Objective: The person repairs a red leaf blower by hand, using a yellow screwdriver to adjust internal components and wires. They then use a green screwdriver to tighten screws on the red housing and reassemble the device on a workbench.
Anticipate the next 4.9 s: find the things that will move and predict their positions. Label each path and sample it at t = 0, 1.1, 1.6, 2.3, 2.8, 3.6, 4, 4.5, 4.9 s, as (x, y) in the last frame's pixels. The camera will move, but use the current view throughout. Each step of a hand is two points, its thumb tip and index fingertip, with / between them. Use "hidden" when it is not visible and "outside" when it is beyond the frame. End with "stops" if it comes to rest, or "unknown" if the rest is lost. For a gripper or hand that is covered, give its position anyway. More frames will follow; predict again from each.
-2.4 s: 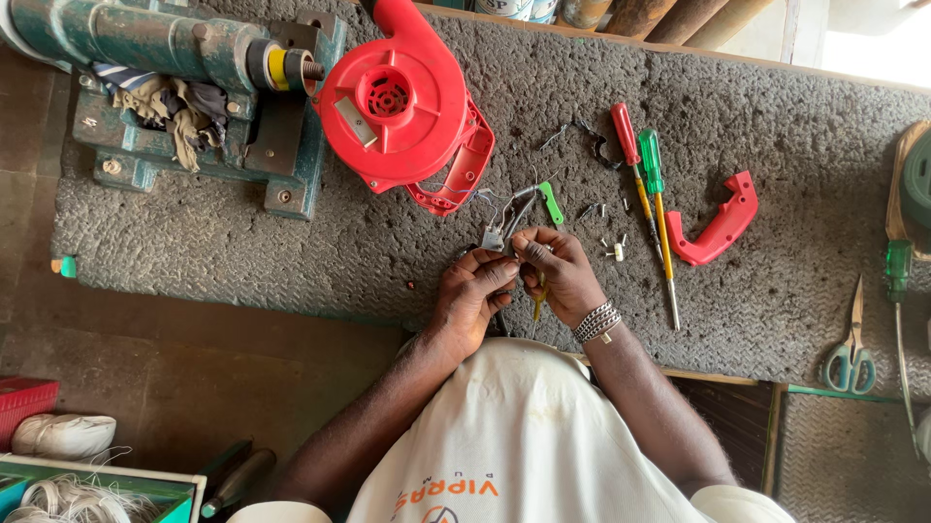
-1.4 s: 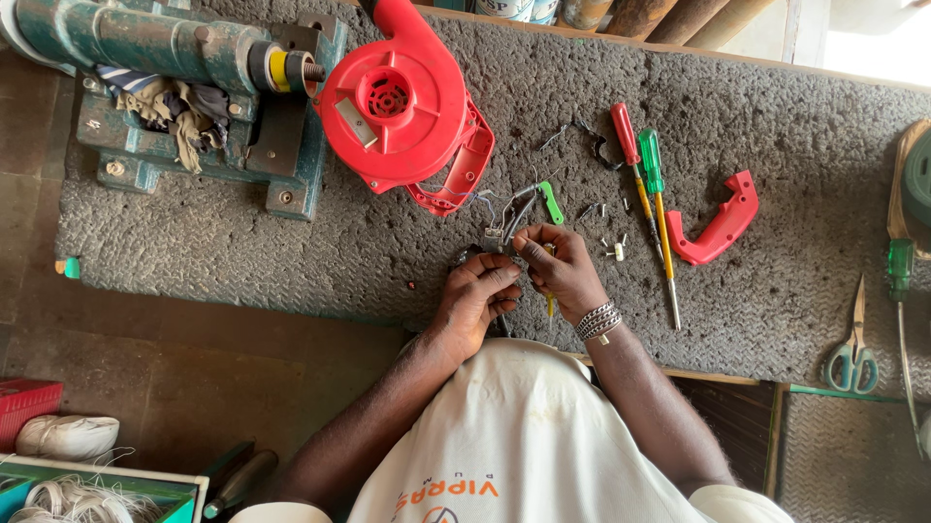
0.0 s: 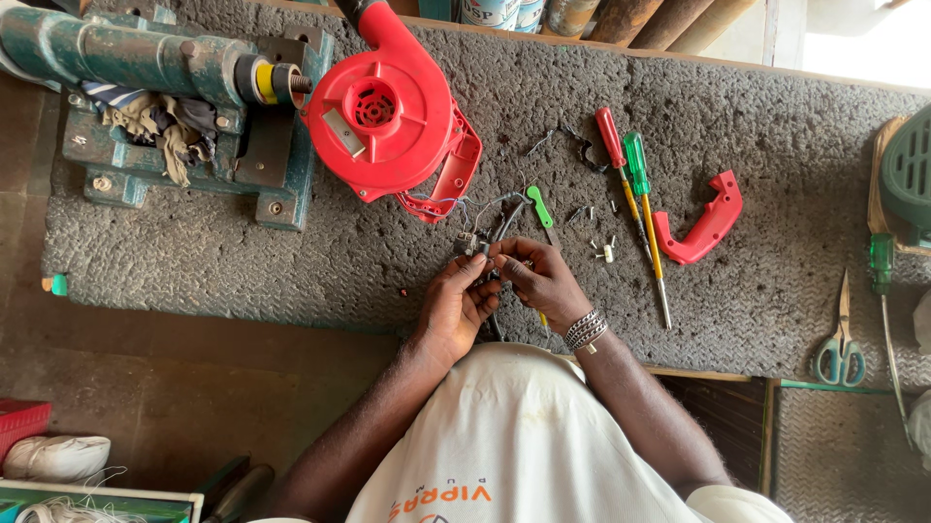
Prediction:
yellow tester screwdriver: (543, 317) (608, 168) (607, 171) (584, 163) (577, 156) (582, 160) (600, 162) (674, 198) (674, 202)
small grey wired switch: (471, 247) (475, 246) (473, 244) (471, 240) (472, 238) (472, 235) (471, 235) (480, 237) (505, 239)
left hand: (476, 258)/(481, 256) (474, 265)/(470, 263) (473, 263)/(470, 262) (462, 259)/(463, 257) (461, 257)/(464, 256) (459, 254)/(463, 253) (452, 252)/(455, 258) (506, 268)/(485, 266) (508, 271)/(499, 251)
right hand: (500, 259)/(490, 255) (673, 145)/(670, 124) (677, 143)/(672, 121) (649, 145)/(644, 124) (639, 139)/(638, 117) (643, 147)/(642, 131) (667, 145)/(662, 134) (752, 191)/(757, 178) (757, 196)/(759, 186)

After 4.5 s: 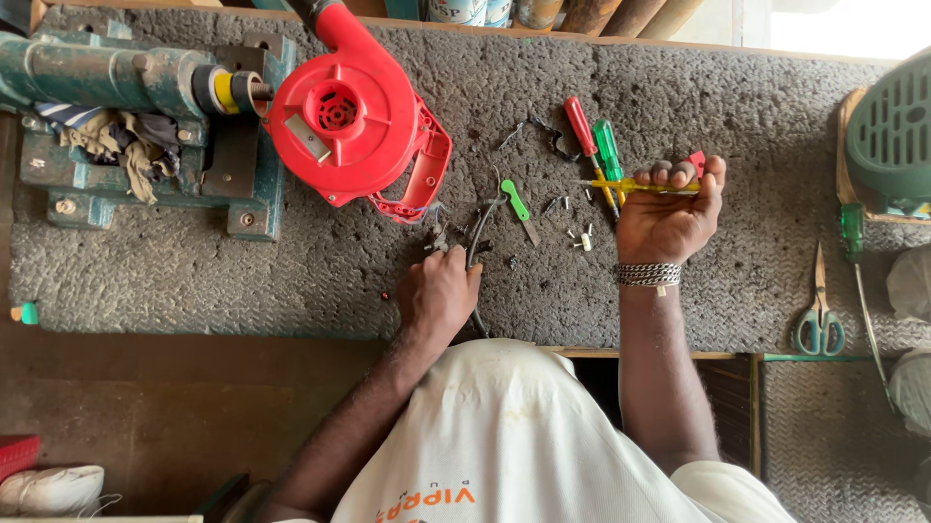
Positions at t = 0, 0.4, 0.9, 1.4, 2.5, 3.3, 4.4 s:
yellow tester screwdriver: (637, 186) (637, 190) (599, 163) (589, 158) (582, 160) (592, 159) (596, 160)
small grey wired switch: (438, 240) (458, 241) stops
left hand: (477, 268)/(457, 267) (479, 271)/(468, 251) stops
right hand: (711, 174)/(714, 160) (716, 178)/(716, 168) (678, 141)/(676, 130) (666, 135)/(665, 124) (658, 140)/(656, 128) (668, 134)/(663, 127) (668, 135)/(662, 133)

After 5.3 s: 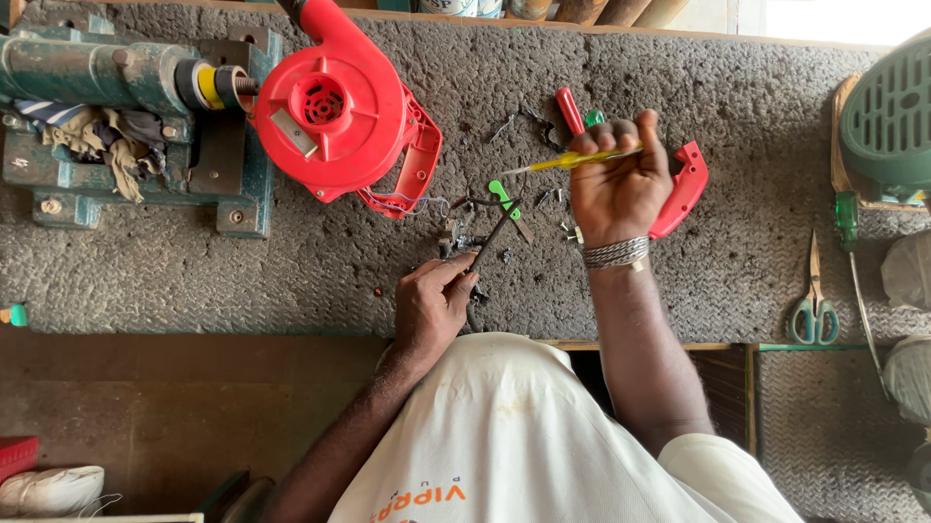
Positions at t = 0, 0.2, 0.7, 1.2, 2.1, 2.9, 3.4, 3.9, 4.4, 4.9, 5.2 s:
yellow tester screwdriver: (570, 160) (550, 157) (570, 161) (593, 183) (558, 233) (547, 237) (493, 220) stops
black power cable: (483, 250) (483, 252) (475, 254) (477, 255) (466, 267) stops
left hand: (471, 275)/(470, 252) (472, 275)/(469, 252) (471, 276)/(466, 253) (473, 274)/(464, 264) (457, 247)/(432, 244) (457, 253)/(425, 226) (461, 257)/(432, 238) stops
right hand: (653, 122)/(648, 120) (629, 122)/(625, 113) (650, 129)/(641, 142) (667, 165)/(660, 170) (625, 207)/(619, 202) (615, 204)/(608, 200) (559, 201)/(553, 190) (554, 205)/(548, 191) (552, 194)/(541, 177) (546, 198)/(536, 180) (547, 202)/(535, 187)

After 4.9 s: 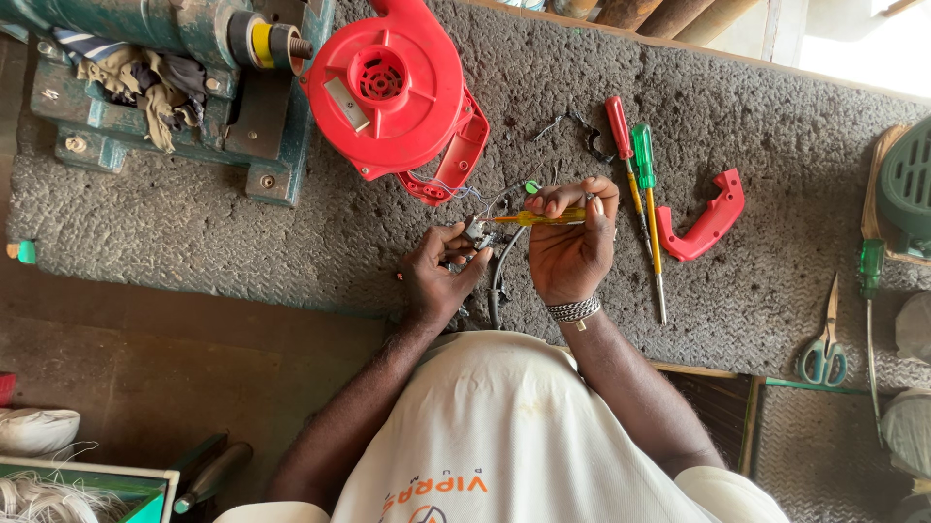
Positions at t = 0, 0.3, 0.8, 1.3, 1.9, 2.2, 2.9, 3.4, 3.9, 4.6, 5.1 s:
yellow tester screwdriver: (532, 218) (532, 219) (538, 220) (536, 219) (535, 219) (534, 219) (533, 219) (531, 219) (547, 204) (390, 25) (382, 16)
right hand: (597, 204)/(588, 184) (597, 208)/(587, 191) (606, 204)/(597, 194) (606, 202)/(594, 191) (601, 198)/(592, 179) (595, 199)/(583, 181) (591, 200)/(578, 183) (591, 202)/(577, 185) (623, 178)/(613, 168) outside outside

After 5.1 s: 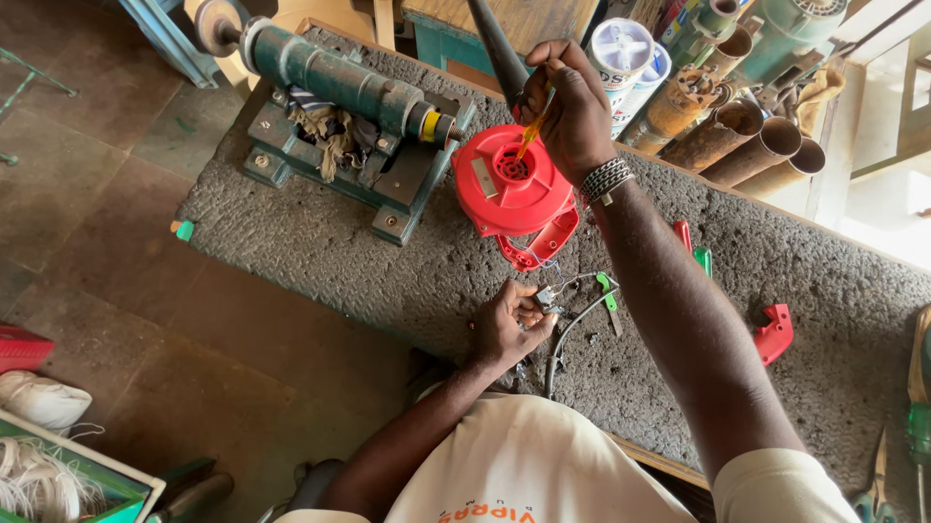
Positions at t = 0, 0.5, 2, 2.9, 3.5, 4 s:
yellow tester screwdriver: (532, 128) (533, 119) (532, 118) (551, 99) (541, 87) (546, 105)
right hand: (556, 61)/(537, 58) (555, 58)/(521, 58) (570, 48)/(538, 77) (605, 54)/(576, 83) (600, 40)/(569, 73) (600, 59)/(578, 67)

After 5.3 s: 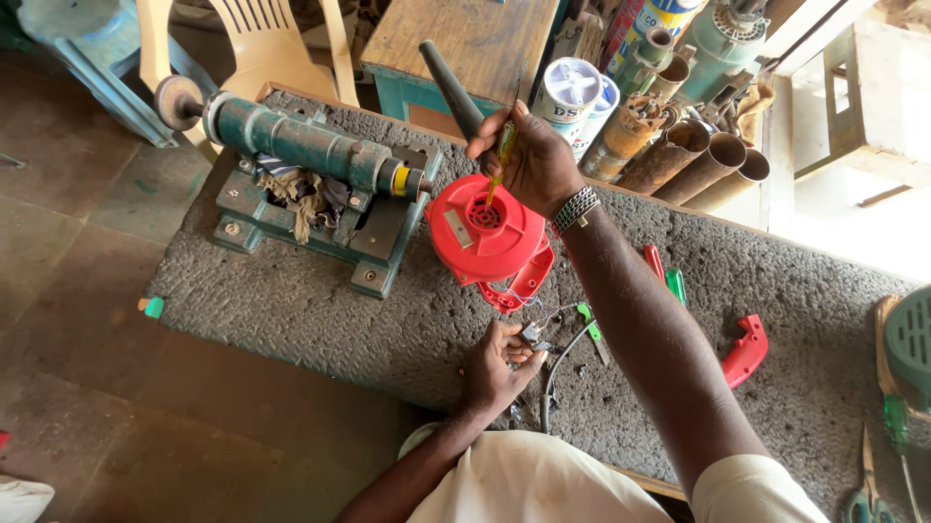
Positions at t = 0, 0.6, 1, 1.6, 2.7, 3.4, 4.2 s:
right hand: (523, 101)/(491, 128) (510, 109)/(483, 133) (533, 82)/(483, 136) (515, 115)/(484, 133) (516, 107)/(483, 135) (519, 108)/(478, 115) (517, 115)/(501, 111)

